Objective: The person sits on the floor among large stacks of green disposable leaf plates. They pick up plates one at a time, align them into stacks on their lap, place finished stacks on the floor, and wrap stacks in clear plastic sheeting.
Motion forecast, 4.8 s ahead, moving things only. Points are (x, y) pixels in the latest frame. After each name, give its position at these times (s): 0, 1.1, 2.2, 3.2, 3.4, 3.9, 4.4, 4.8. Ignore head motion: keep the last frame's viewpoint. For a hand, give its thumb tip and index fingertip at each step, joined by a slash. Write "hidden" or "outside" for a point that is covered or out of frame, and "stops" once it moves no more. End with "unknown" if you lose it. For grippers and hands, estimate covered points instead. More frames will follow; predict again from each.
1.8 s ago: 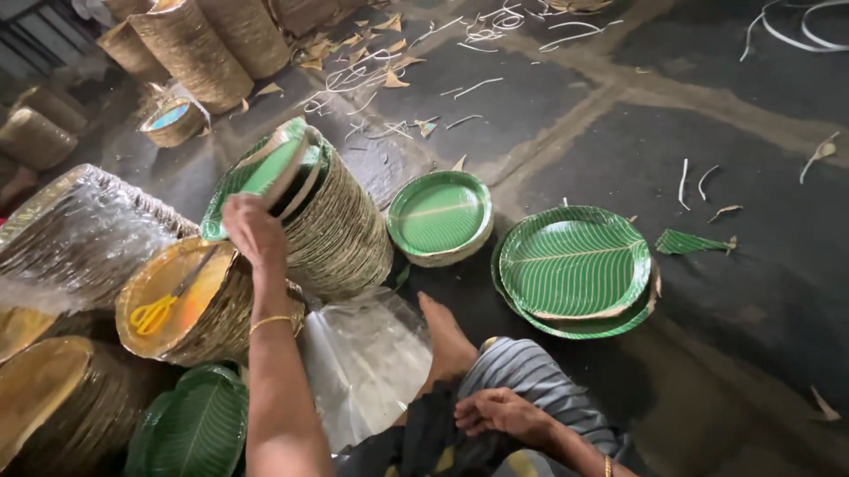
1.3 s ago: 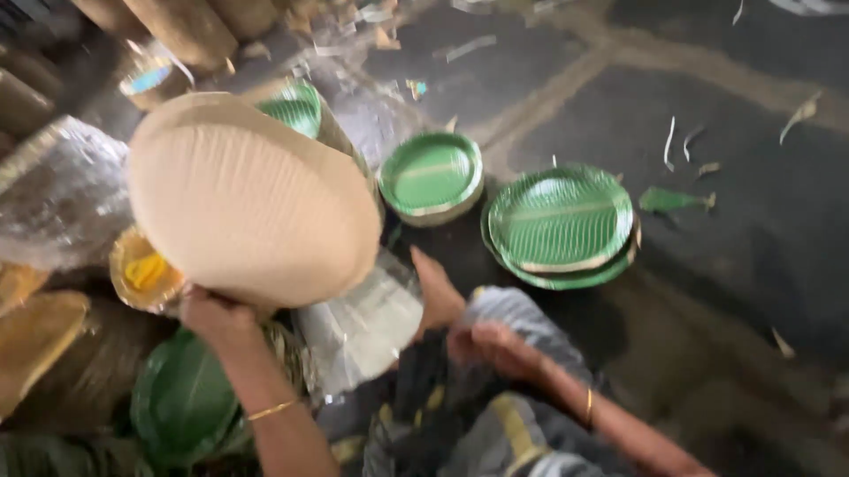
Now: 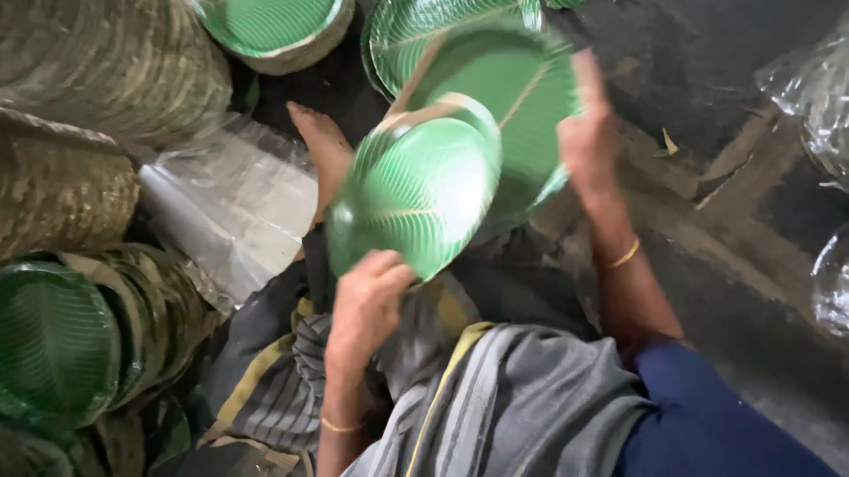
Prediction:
green leaf plate: (418, 196) (418, 203) (492, 54) (290, 117) (311, 164) (255, 260) outside outside
left hand: (405, 283)/(398, 274) (354, 243)/(336, 222) (483, 176)/(459, 111) (287, 195)/(248, 220) (295, 211)/(265, 215) (329, 281)/(322, 274) (113, 377)/(73, 372) (269, 223)/(270, 212)
right hand: (575, 122)/(590, 55) (486, 213)/(476, 162) (544, 137)/(521, 132) (478, 141)/(480, 139) (436, 200)/(456, 162) (432, 187)/(403, 191) (408, 193)/(392, 192) (397, 200)/(380, 198)

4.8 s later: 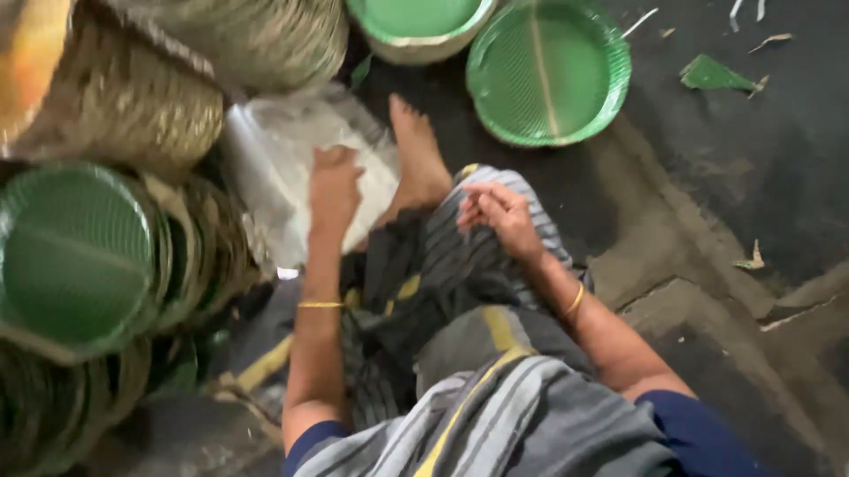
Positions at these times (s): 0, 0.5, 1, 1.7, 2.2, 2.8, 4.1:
green leaf plate: (73, 258) (73, 258) (73, 258) (73, 258) (73, 258) (59, 290) (448, 266)
green leaf plate: (418, 13) outside (479, 44) (438, 202) (506, 236) hidden hidden
green leaf plate: hidden hidden hidden (509, 222) (628, 150) (495, 250) hidden
left hand: (353, 175)/(358, 166) (450, 71)/(448, 55) (459, 108)/(452, 100) (471, 276)/(455, 272) (280, 229)/(275, 209) (125, 287)/(126, 277) (370, 267)/(364, 252)
right hand: (485, 197)/(467, 189) (511, 217)/(482, 211) (535, 205)/(499, 178) (554, 209)/(563, 172) (659, 203)/(679, 154) (568, 250)/(548, 205) (502, 256)/(492, 234)

